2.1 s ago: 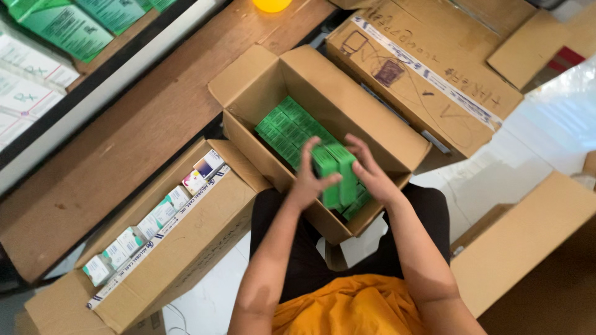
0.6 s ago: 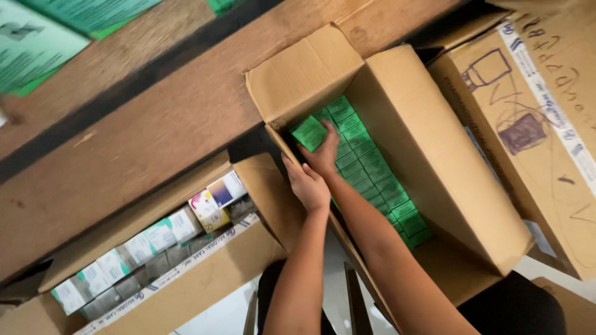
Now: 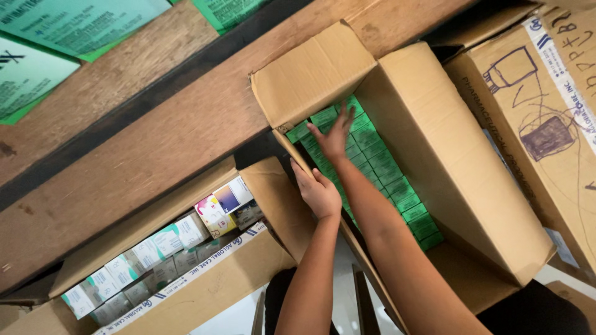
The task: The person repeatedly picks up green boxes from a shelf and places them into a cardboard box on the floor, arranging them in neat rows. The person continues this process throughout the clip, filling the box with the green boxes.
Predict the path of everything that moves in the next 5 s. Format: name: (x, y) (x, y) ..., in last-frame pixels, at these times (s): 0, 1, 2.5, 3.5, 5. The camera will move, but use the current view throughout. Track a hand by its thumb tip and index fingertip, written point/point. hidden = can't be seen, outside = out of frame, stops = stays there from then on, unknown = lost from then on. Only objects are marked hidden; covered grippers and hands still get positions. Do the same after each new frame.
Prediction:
bunch of green medicine boxes: (325, 118) (336, 109) (338, 106) (345, 124) (345, 124)
left hand: (314, 170)/(291, 160) (315, 171)/(288, 160) (329, 172)/(330, 161) (381, 194)/(381, 180) (112, 43)/outside
right hand: (308, 127)/(343, 103) (301, 135)/(324, 114) (320, 135)/(323, 119) (371, 317)/(363, 302) (320, 248)/(334, 195)

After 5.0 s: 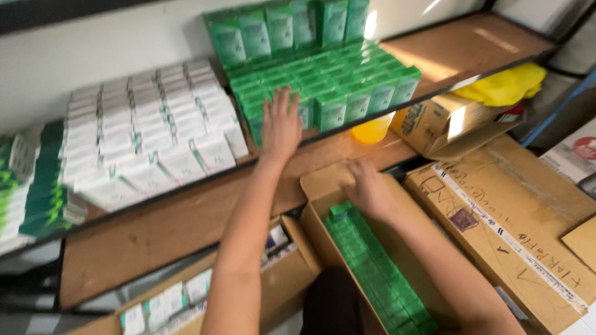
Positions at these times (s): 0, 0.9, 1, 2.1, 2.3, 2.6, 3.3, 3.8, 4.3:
green Ceftriaxone box: hidden (349, 175) (351, 190) (340, 205) (338, 211) (333, 216) hidden hidden hidden
green Ceftriaxone box: hidden (397, 190) (393, 210) (351, 191) stops
green Ceftriaxone box: hidden hidden hidden hidden hidden hidden (371, 109) (382, 103) (389, 102)
left hand: (301, 119)/(296, 93) (345, 187)/(336, 172) (349, 198)/(340, 183) (335, 215)/(332, 202) (338, 215)/(331, 198) (339, 212)/(327, 194) (340, 210)/(328, 195) (342, 218)/(333, 204) (343, 215)/(335, 204)
right hand: (343, 186)/(347, 162) (402, 202)/(403, 186) (396, 222)/(400, 205) (336, 220)/(347, 202) (334, 220)/(346, 202) (331, 227)/(339, 209) (346, 210)/(353, 196) (354, 107)/(383, 71) (368, 110)/(394, 81)

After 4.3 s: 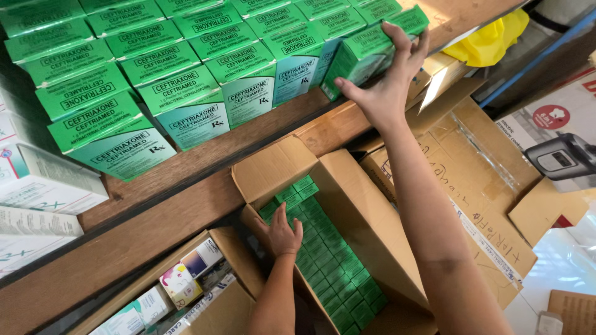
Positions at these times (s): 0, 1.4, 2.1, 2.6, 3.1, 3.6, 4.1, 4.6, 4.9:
green Ceftriaxone box: (359, 60) (280, 215) (282, 215) (287, 223) (282, 214) hidden hidden hidden hidden
green Ceftriaxone box: (384, 45) (304, 210) (310, 198) stops
green Ceftriaxone box: (411, 21) (411, 21) (411, 21) (411, 21) (411, 21) (411, 21) (387, 27) (340, 216) (313, 224)
left hand: (293, 218)/(282, 202) (295, 215)/(277, 208) (294, 222)/(280, 207) (290, 216)/(284, 202) (286, 214)/(282, 204) (292, 218)/(289, 209) (294, 220)/(291, 211) (291, 216)/(288, 206) (288, 219)/(285, 211)
right hand: (339, 83)/(389, 35) (297, 225)/(314, 204) (295, 221)/(309, 196) (286, 228)/(304, 207) (280, 216)/(297, 199) (302, 201)/(327, 187) (368, 41)/(388, 13) (320, 231)/(347, 204) (303, 234)/(325, 216)

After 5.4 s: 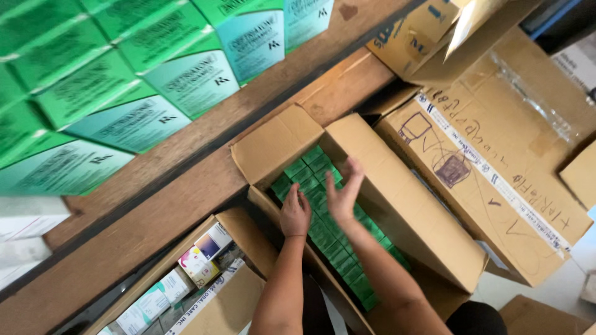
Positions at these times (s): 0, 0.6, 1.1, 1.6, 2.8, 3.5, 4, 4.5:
green Ceftriaxone box: (331, 191) (327, 179) (327, 179) hidden hidden hidden hidden hidden
green Ceftriaxone box: (307, 20) (346, 32) (320, 206) hidden hidden hidden hidden hidden
green Ceftriaxone box: (251, 39) (251, 39) (251, 39) (251, 39) (368, 221) (291, 180) hidden hidden
left hand: (302, 191)/(298, 182) (302, 192)/(297, 183) (300, 193)/(296, 184) (303, 195)/(298, 187) (303, 193)/(298, 188) (266, 192)/(264, 187) (276, 190)/(274, 183) (298, 191)/(295, 183)
right hand: (328, 174)/(348, 158) (316, 54)/(375, 29) (315, 219)/(333, 196) (321, 194)/(345, 174) (362, 229)/(382, 204) (286, 185)/(292, 170) (291, 182)/(309, 150) (328, 2)/outside

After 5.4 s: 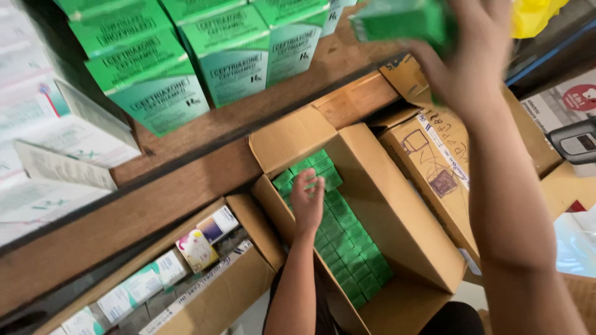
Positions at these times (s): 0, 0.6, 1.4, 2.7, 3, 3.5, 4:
green Ceftriaxone box: (322, 140) (297, 186) (292, 193) (280, 187) (282, 188) hidden hidden
left hand: (318, 179)/(312, 172) (244, 183)/(244, 172) (244, 180)/(247, 170) (250, 177)/(256, 168) (255, 178)/(260, 169) (310, 182)/(307, 173) (306, 186)/(304, 178)

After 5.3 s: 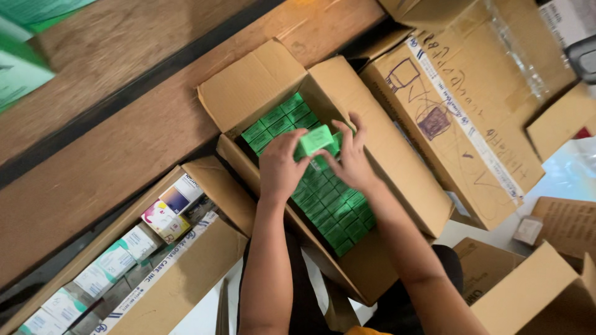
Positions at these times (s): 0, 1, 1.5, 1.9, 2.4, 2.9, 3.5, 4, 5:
green Ceftriaxone box: (316, 140) (282, 115) (315, 135) (317, 147) (322, 146) stops
green Ceftriaxone box: (328, 154) (314, 151) (306, 129) (306, 129) (306, 129) (306, 129) hidden hidden hidden
green Ceftriaxone box: hidden hidden hidden hidden hidden hidden outside (312, 95) (279, 113)
green Ceftriaxone box: hidden hidden hidden hidden hidden hidden outside outside (408, 66)
left hand: (315, 154)/(305, 131) (294, 139)/(275, 123) (328, 165)/(307, 137) (294, 128)/(272, 116) (279, 124)/(267, 114) (277, 123)/(270, 114) (283, 123)/(275, 110) (304, 154)/(239, 124) (284, 122)/(261, 112)
right hand: (322, 155)/(336, 128) (306, 159)/(321, 146) (304, 161)/(327, 133) (311, 160)/(336, 145) (289, 168)/(288, 162) (293, 158)/(292, 159) (277, 27)/outside (297, 113)/(299, 78) (384, 98)/(461, 55)

